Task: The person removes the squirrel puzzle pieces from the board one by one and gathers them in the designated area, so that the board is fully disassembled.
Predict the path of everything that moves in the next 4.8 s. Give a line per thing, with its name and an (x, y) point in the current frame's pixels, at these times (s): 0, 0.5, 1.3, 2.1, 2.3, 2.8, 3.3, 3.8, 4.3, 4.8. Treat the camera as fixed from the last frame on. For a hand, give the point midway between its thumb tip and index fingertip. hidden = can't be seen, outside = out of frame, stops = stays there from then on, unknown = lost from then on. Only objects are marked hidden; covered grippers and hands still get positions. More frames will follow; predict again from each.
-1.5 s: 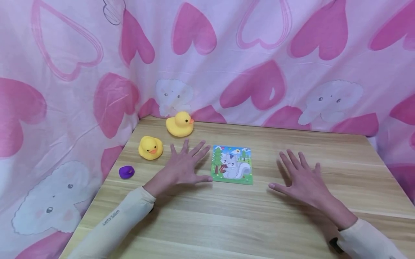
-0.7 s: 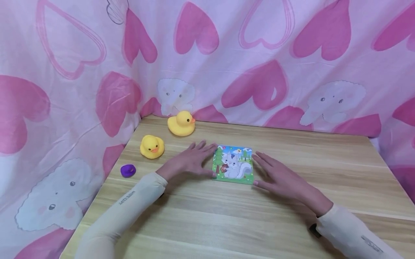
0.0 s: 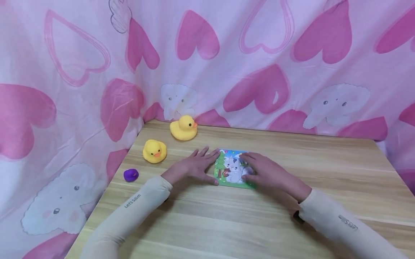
puzzle piece with treetop and rainbow: (224, 156) (224, 156) (224, 156) (224, 156) (225, 156) (225, 156) (225, 155) (225, 155) (226, 156) (246, 153)
right hand: (241, 168) (227, 161) (225, 160) (225, 159) (225, 159) (225, 158) (226, 157) (226, 156) (229, 155) (248, 153)

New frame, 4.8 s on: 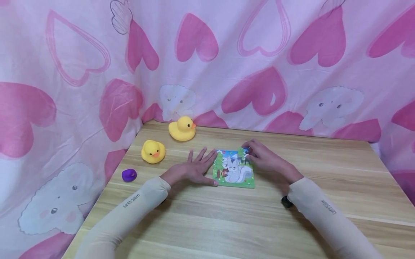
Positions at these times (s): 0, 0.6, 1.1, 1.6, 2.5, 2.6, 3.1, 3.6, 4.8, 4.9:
puzzle piece with treetop and rainbow: (244, 153) (264, 154) stops
puzzle piece with sky and squirrel ears: (233, 158) (233, 158) (233, 158) (233, 158) (233, 158) (233, 158) (233, 157) (232, 157) (259, 154) (265, 154)
right hand: (246, 153) (267, 153) (267, 153) (249, 152) (233, 160) (233, 160) (234, 160) (233, 159) (261, 156) (266, 156)

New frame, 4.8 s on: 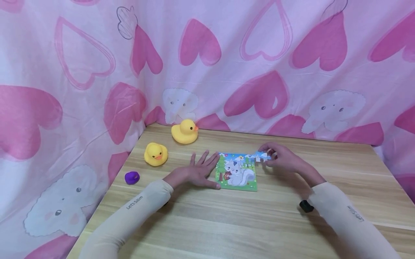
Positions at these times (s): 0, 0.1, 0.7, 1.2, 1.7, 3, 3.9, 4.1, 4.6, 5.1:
puzzle piece with sky and squirrel ears: (261, 156) (267, 156) (282, 157) stops
right hand: (263, 158) (269, 158) (286, 159) (284, 160) (275, 157) (248, 165) (248, 164) (248, 163) (247, 161) (253, 157)

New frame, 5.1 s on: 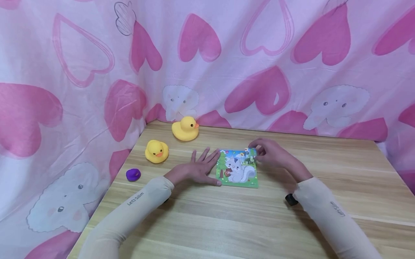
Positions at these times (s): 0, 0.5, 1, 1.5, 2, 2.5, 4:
puzzle piece with small trees: (252, 154) (268, 153) (289, 153) (300, 157) (301, 159) hidden (300, 158)
right hand: (254, 154) (271, 153) (292, 154) (305, 158) (304, 159) (284, 155) (227, 168)

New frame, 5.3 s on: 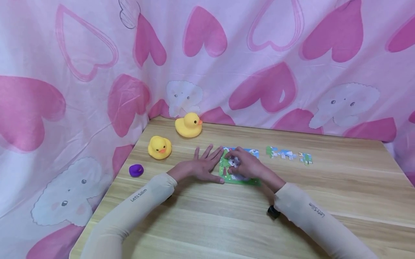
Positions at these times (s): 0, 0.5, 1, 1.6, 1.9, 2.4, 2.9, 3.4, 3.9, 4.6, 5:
puzzle piece with tree and squirrel cheek: (229, 163) (229, 163) (230, 162) (233, 162) (245, 163) (266, 163) (274, 165) stops
right hand: (227, 165) (228, 165) (228, 164) (233, 165) (244, 165) (265, 164) (273, 167) (273, 167) (257, 165) (240, 167) (240, 165)

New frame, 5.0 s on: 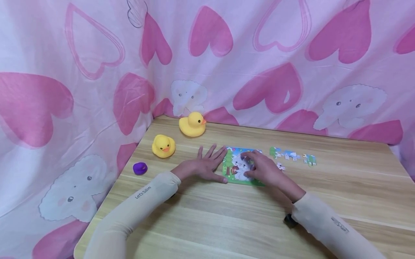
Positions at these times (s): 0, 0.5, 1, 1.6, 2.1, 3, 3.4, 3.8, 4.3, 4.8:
puzzle piece with white squirrel face: (244, 165) (244, 165) (244, 165) (245, 165) (253, 162) (292, 170) stops
right hand: (243, 165) (243, 164) (244, 164) (245, 163) (255, 161) (295, 169) (295, 170) (293, 169) (270, 168) (254, 171)

